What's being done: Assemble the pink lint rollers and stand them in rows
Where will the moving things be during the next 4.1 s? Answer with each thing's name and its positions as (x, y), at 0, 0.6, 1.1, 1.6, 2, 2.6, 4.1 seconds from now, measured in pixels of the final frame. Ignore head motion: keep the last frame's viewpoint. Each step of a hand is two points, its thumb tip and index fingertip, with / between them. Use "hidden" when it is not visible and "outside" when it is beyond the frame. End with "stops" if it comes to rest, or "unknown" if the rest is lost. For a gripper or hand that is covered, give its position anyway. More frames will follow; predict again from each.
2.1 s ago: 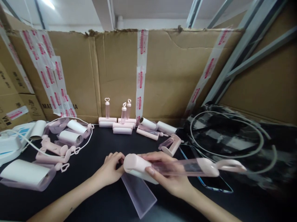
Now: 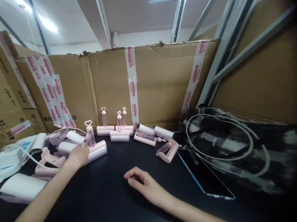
pink lint roller: (94, 146) (104, 132) stops
clear purple roller cover: (97, 154) (106, 140) (103, 139) stops
pink roller frame: (170, 151) (170, 151) (173, 157) (149, 182) (151, 180) (116, 167) (123, 153)
clear handle with heart loop: (163, 149) (163, 149) (163, 151) (137, 167) (149, 154) (132, 168) (141, 173)
left hand: (87, 159)/(87, 151) (102, 138)/(100, 128) unknown
right hand: (130, 177)/(127, 175) (133, 182)/(129, 181) (173, 155)/(160, 151) (140, 177)/(139, 166) (143, 143)/(142, 145) (136, 173)/(125, 159) (140, 166)/(135, 169)

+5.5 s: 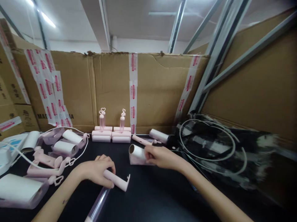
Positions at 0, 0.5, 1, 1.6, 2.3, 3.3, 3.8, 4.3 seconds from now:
clear handle with heart loop: (98, 205) (104, 199) stops
white adhesive roll: (138, 152) (148, 142) (126, 147) (127, 149) (130, 151) (119, 143) (122, 147) (125, 149)
pink end cap: hidden (141, 161) (141, 161) (139, 143) (138, 148) (109, 139) (111, 142) (113, 144)
pink end cap: hidden (137, 163) (137, 163) (137, 163) (137, 163) (134, 147) (132, 153) (134, 154)
left hand: (109, 186)/(114, 175) (128, 164)/(128, 151) (120, 152)/(125, 139) (122, 155)/(125, 141) (124, 159)/(128, 143) (119, 139)/(115, 138) (123, 142)/(121, 143) (123, 143)/(125, 144)
right hand: (149, 158)/(149, 156) (147, 145)/(143, 136) (139, 150)/(145, 154) (142, 140)/(138, 145) (139, 146)/(133, 139) (135, 148)/(136, 141) (132, 154)/(130, 143) (134, 153)/(130, 145)

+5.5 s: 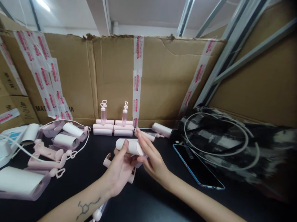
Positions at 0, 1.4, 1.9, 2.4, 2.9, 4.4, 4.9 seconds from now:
pink roller frame: (120, 171) (120, 171) (120, 171) (120, 170) (127, 157) (127, 169) (131, 180)
clear handle with heart loop: (99, 212) (99, 212) (99, 212) (108, 194) (127, 183) (129, 193) (131, 199)
white adhesive roll: (130, 147) (142, 134) (145, 132) (139, 140) (127, 145) (124, 159) (130, 169)
pink end cap: (116, 145) (127, 135) (142, 128) (132, 143) (114, 146) hidden hidden
pink end cap: (142, 148) (159, 134) hidden hidden hidden hidden hidden
left hand: (128, 138)/(134, 141) (133, 148)/(131, 135) (124, 141)/(123, 126) (116, 150)/(112, 152) (114, 142)/(113, 138) (122, 151)/(122, 156) (131, 162)/(128, 164)
right hand: (135, 157)/(138, 133) (155, 134)/(153, 127) (152, 128)/(143, 133) (147, 128)/(138, 130) (139, 140)/(136, 137) unknown

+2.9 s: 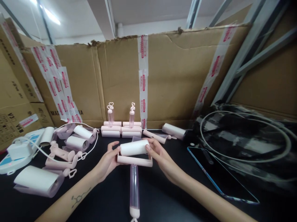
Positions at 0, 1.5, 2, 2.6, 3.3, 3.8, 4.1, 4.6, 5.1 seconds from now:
pink roller frame: (135, 162) (135, 174) (139, 187) (138, 153) (141, 155) (135, 157) (115, 139) (115, 136) (115, 136)
clear handle with heart loop: (135, 190) (137, 201) (139, 209) (173, 165) (150, 138) (140, 141) (115, 125) stops
white adhesive roll: (135, 148) (131, 163) (138, 174) (133, 155) (142, 164) (136, 165) (116, 143) (114, 141) (114, 141)
clear purple roller cover: (138, 139) (138, 139) (138, 139) (138, 139) (144, 170) (137, 168) (116, 146) (114, 143) (114, 143)
pink roller frame: (155, 137) (155, 137) (155, 137) (155, 137) (155, 137) (155, 137) (155, 137) (155, 144) (136, 170)
clear handle with heart loop: (164, 136) (164, 136) (164, 136) (164, 136) (164, 136) (164, 136) (163, 140) (162, 147) (173, 173)
left hand: (121, 145)/(119, 141) (129, 155)/(129, 159) (139, 167)/(136, 169) (122, 146)/(135, 154) (134, 173)/(129, 157) (127, 167)/(125, 151) (110, 145)/(107, 135) (113, 144)/(107, 130) (131, 171)/(131, 169)

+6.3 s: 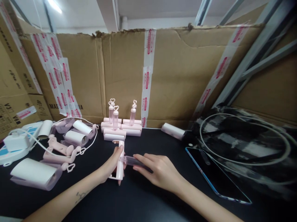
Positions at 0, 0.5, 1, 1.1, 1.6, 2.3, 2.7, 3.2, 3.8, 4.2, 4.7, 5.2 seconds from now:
pink roller frame: (120, 160) (119, 165) (124, 168) (129, 151) (123, 142) (133, 185) (130, 184) stops
clear handle with heart loop: (136, 163) (134, 165) (142, 171) (145, 159) (132, 167) (109, 182) (112, 182) stops
white adhesive roll: (174, 131) (174, 131) (174, 131) (174, 131) (166, 127) (150, 153) (159, 155) (161, 145) (138, 147) (138, 148) (141, 153) (140, 154)
clear purple roller cover: (173, 134) (173, 134) (173, 134) (173, 134) (167, 144) (155, 163) (165, 165) (163, 167) stops
pink end cap: hidden hidden hidden hidden hidden hidden hidden hidden (150, 149) (145, 139) (149, 144) (150, 143)
left hand: (123, 144)/(126, 154) (118, 146)/(122, 161) (120, 145)/(130, 158) (115, 139)/(132, 151) (129, 151)/(130, 146) (117, 184)/(123, 177) (132, 160)/(126, 150) (160, 162)/(146, 132) (139, 155)/(138, 138) (143, 158)/(140, 142) (146, 161)/(143, 144) (147, 160)/(143, 145)
right hand: (137, 166)/(135, 157) (138, 170)/(135, 160) (135, 172)/(138, 175) (139, 160)/(137, 163) (161, 129)/(157, 128) (147, 158)/(148, 141) (151, 148)/(150, 145) (169, 131)/(167, 133) (149, 151)/(146, 150) (151, 151)/(144, 137) (152, 151)/(149, 143) (156, 142)/(148, 138)

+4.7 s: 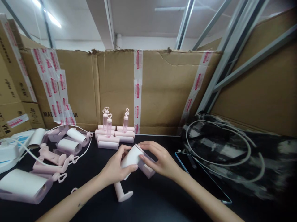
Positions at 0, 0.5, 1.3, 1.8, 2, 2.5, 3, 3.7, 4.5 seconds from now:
pink roller frame: (120, 191) (120, 191) (120, 191) (120, 191) (120, 191) (120, 191) (123, 173) (137, 180) (137, 180)
clear handle with heart loop: (103, 186) (103, 186) (103, 186) (103, 186) (103, 186) (103, 186) (104, 189) (131, 202) (129, 201)
white adhesive roll: (131, 158) (133, 158) (127, 152) (130, 152) (132, 154) (140, 149) (141, 151) (137, 159) (135, 161)
pink end cap: (139, 149) (139, 148) (115, 142) (115, 151) (116, 151) (128, 137) (127, 141) (120, 159) hidden
pink end cap: (148, 169) (148, 169) (147, 160) (144, 154) (146, 157) (151, 160) (154, 164) (152, 162) hidden
left hand: (136, 166)/(133, 150) (137, 165)/(133, 150) (126, 145)/(120, 140) (126, 146)/(128, 144) (128, 147)/(130, 146) (117, 157)/(118, 136) (120, 152)/(118, 150) (128, 154)/(130, 161) (124, 151)/(130, 153)
right hand: (141, 156)/(138, 148) (144, 147)/(138, 143) (145, 170)/(145, 164) (146, 147)/(145, 150) (145, 150)/(140, 147) (145, 149)/(139, 147) (146, 147)/(138, 153) (141, 161)/(140, 148) (142, 159)/(139, 149)

